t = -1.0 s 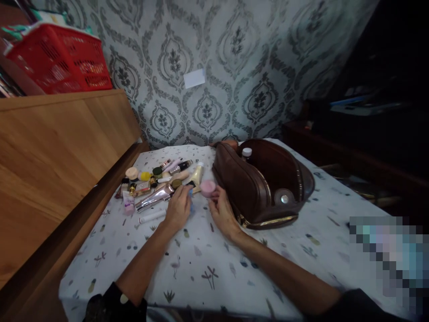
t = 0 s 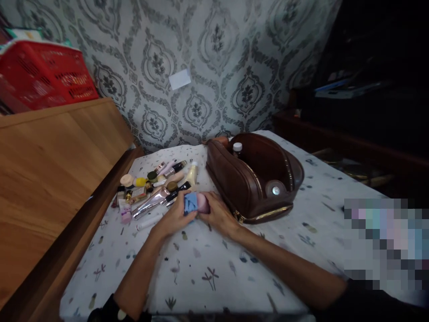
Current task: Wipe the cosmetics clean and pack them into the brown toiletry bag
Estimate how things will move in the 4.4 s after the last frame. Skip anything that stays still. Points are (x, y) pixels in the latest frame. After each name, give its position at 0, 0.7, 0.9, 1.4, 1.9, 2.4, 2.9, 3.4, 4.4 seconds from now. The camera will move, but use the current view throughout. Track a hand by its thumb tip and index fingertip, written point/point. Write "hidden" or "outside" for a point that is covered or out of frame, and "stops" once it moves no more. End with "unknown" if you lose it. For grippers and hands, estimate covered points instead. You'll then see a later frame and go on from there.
small round pink jar: (202, 202) (200, 200) (200, 200) (201, 205) (193, 210) (195, 198) (195, 201) (196, 199) (198, 197)
blue cleaning cloth: (191, 202) (200, 206) (203, 215) (192, 207) (182, 204) (185, 198) (189, 204) (196, 200) (186, 201)
left hand: (196, 212)/(193, 193) (201, 210)/(203, 198) (197, 212)/(207, 208) (194, 199)/(197, 198) (184, 192)/(186, 197) (199, 206)/(192, 190) (196, 204)/(194, 194) (201, 211)/(205, 199) (189, 197)/(188, 185)
right hand: (198, 213)/(196, 198) (200, 213)/(196, 201) (198, 213)/(198, 203) (194, 216)/(194, 198) (192, 224)/(189, 202) (196, 202)/(195, 196) (196, 199)/(195, 196) (203, 188)/(197, 194) (193, 205)/(195, 187)

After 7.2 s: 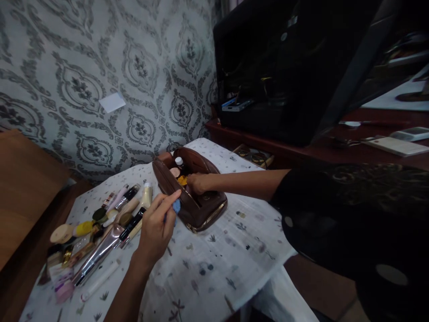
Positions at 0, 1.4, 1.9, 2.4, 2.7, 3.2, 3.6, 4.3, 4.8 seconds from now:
blue cleaning cloth: (176, 206) (157, 251) (151, 243) (139, 241) (137, 240) (139, 213) (134, 219) (125, 231) (125, 232)
cream tube with white cap: (146, 197) (146, 197) (146, 197) (146, 197) (146, 197) (146, 197) (147, 193) (155, 217) (153, 243)
left hand: (171, 205)/(183, 192) (153, 251)/(160, 245) (144, 244)/(150, 237) (131, 244)/(138, 238) (129, 241)/(138, 234) (133, 209)/(137, 207) (152, 197)/(144, 196) (119, 218)/(129, 215) (130, 224)/(131, 236)
right hand: (174, 179)/(175, 173) (190, 241)/(183, 238) (166, 260)/(160, 265) (151, 238)/(146, 236) (154, 235)/(148, 233) (155, 237)/(148, 234) (156, 228)/(151, 223) (149, 226)/(151, 214) (141, 251)/(143, 241)

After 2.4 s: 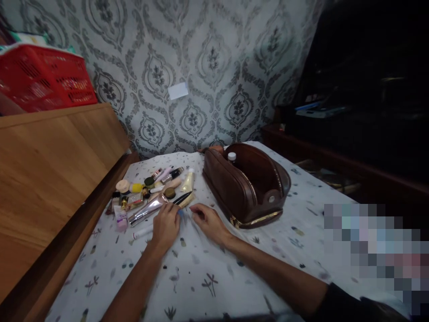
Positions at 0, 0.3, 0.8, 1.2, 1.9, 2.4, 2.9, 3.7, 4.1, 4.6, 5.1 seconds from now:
blue cleaning cloth: (181, 214) (180, 212) (185, 191) (182, 194) (177, 200) (180, 199) (170, 212) (171, 204) (171, 205) (174, 204) (192, 200)
cream tube with white cap: (188, 182) (188, 182) (188, 182) (190, 177) (201, 199) (198, 219) (194, 212) (197, 213) (195, 211) (193, 213) (199, 208)
left hand: (175, 213)/(180, 211) (175, 210)/(181, 208) (182, 186)/(184, 185) (195, 182)/(188, 179) (176, 187)/(180, 189) (186, 195)/(183, 205) (181, 193)/(186, 193) (182, 199)/(183, 196) (181, 198)/(185, 192) (183, 195)/(184, 192) (193, 202)/(189, 186)
right hand: (193, 215)/(188, 212) (196, 214)/(190, 211) (197, 216)/(191, 211) (197, 209)/(194, 204) (200, 204)/(198, 195) (193, 220)/(189, 214) (191, 221)/(190, 208) (194, 210)/(191, 209) (196, 206)/(190, 212) (191, 219)/(188, 210) (201, 198)/(195, 204)

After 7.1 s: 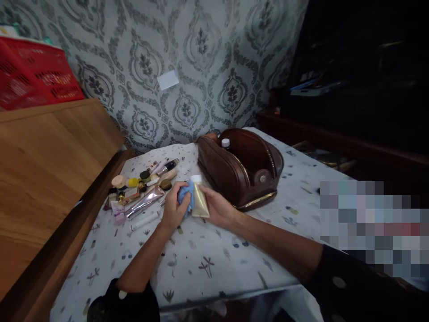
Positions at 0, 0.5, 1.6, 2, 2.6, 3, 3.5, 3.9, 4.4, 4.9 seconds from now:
blue cleaning cloth: (186, 196) (194, 208) (201, 191) (200, 205) (203, 207) (204, 208) (206, 210) (206, 209) (206, 210) (192, 203)
cream tube with white cap: (199, 198) (204, 189) (228, 161) (250, 132) (243, 144) (240, 149) (237, 154) (240, 157) (242, 150) (242, 153)
left hand: (189, 192)/(189, 187) (199, 194)/(197, 190) (197, 169)/(199, 172) (206, 189)/(202, 191) (208, 192)/(207, 197) (210, 195)/(208, 200) (214, 198)/(212, 202) (214, 198)/(213, 202) (213, 198)/(211, 203) (200, 190)/(198, 195)
right hand: (196, 184)/(189, 189) (202, 175)/(192, 178) (263, 140)/(251, 151) (269, 112)/(264, 125) (250, 129)/(251, 138) (245, 138)/(241, 140) (240, 146)/(238, 147) (241, 149)/(239, 148) (240, 133)/(240, 133) (195, 206)/(207, 217)

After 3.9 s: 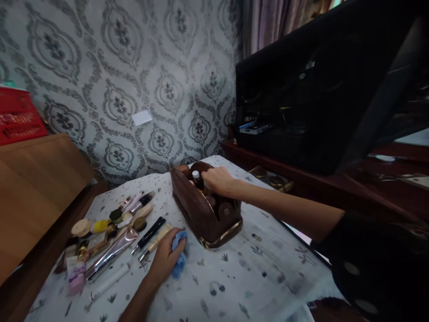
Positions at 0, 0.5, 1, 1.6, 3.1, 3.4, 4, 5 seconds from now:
blue cleaning cloth: (179, 250) (178, 252) (164, 246) (158, 235) hidden hidden (147, 232) (137, 247)
black bottle with silver cap: (145, 199) (145, 199) (145, 199) (145, 199) (145, 199) (145, 199) (156, 206) (151, 228)
left hand: (185, 236)/(185, 241) (185, 237)/(184, 242) (171, 229)/(170, 235) (159, 228)/(160, 227) (141, 203)/(137, 204) (141, 204)/(139, 201) (159, 214)/(153, 217) (138, 220)/(140, 219)
right hand: (205, 183)/(205, 181) (201, 170)/(202, 169) (164, 252)/(179, 262) (163, 232)/(163, 236) (164, 234)/(162, 236) (165, 235)/(160, 236) (160, 228)/(156, 221) (159, 225)/(158, 220)

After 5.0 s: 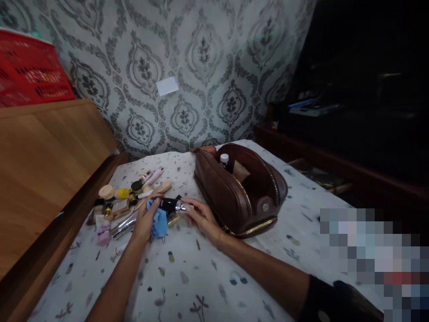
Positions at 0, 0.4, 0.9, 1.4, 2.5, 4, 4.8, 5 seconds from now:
blue cleaning cloth: (158, 221) (165, 230) (175, 235) (171, 222) (163, 220) (164, 219) (159, 218) (165, 221)
black bottle with silver cap: (172, 206) (186, 205) (191, 212) (183, 222) (176, 216) (179, 217) (175, 215) (173, 214)
left hand: (160, 197)/(161, 195) (176, 213)/(172, 212) (183, 213)/(182, 217) (184, 218)/(177, 207) (172, 206)/(169, 196) (173, 207)/(170, 199) (164, 200)/(161, 205) (167, 204)/(170, 200)
right hand: (183, 206)/(179, 200) (191, 198)/(189, 200) (183, 208)/(187, 202) (176, 238)/(172, 216) (176, 220)/(174, 216) (179, 211)/(177, 216) (175, 221)/(179, 213) (174, 221)/(177, 218)

